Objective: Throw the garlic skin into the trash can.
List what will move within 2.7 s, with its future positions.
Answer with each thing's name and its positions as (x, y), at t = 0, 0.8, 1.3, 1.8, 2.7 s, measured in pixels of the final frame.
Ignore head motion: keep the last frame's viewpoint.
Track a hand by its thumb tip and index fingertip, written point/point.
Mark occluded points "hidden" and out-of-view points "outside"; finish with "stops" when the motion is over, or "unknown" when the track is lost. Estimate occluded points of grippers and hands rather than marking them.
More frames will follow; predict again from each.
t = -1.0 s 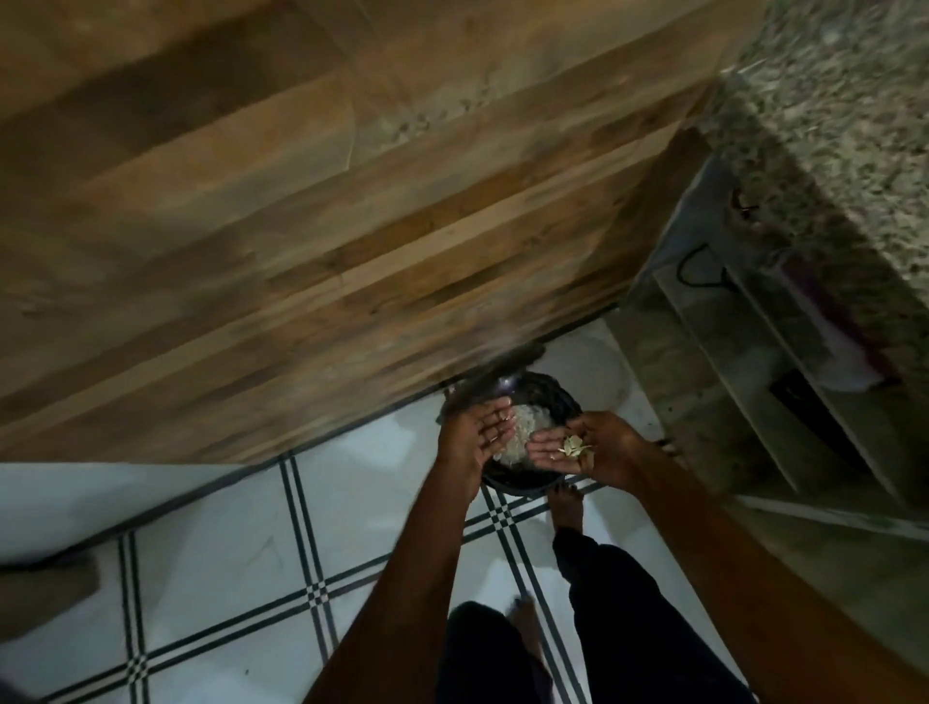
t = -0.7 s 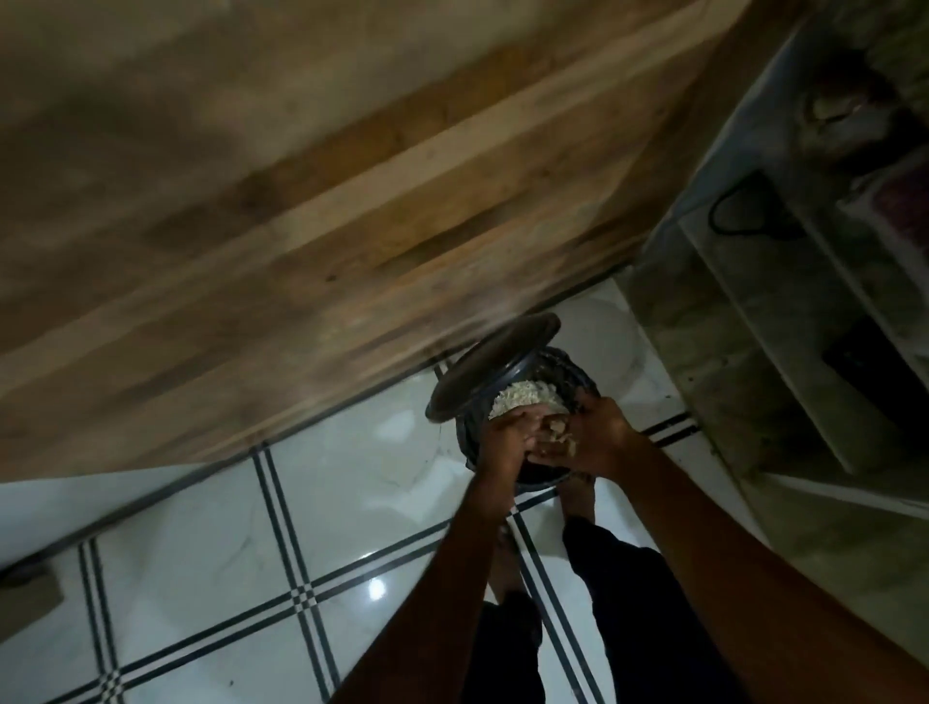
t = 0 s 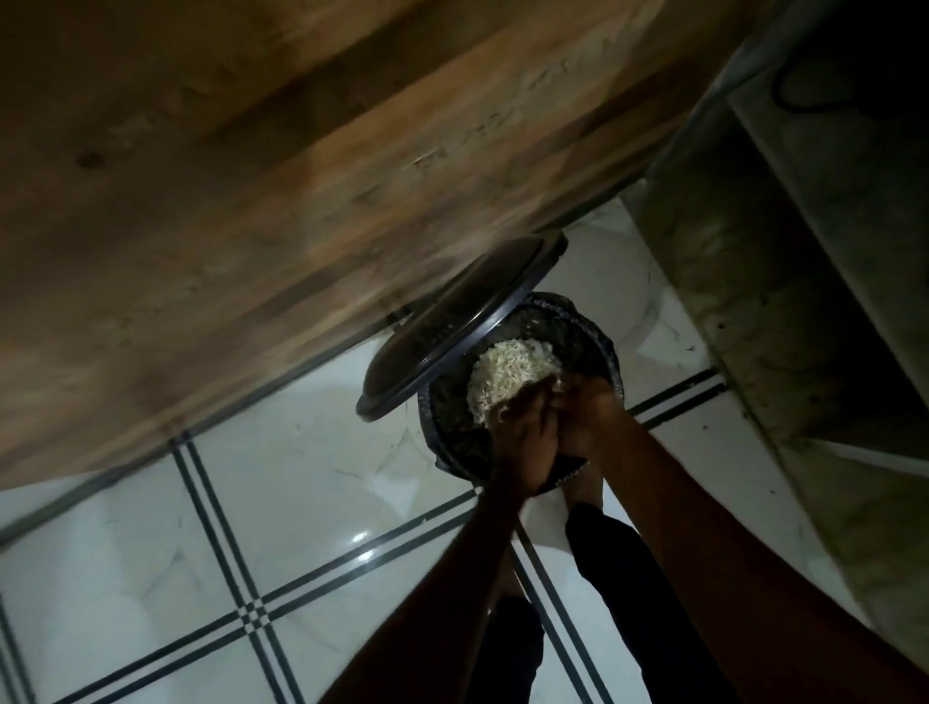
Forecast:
right hand: (534, 384)/(521, 400) outside unknown

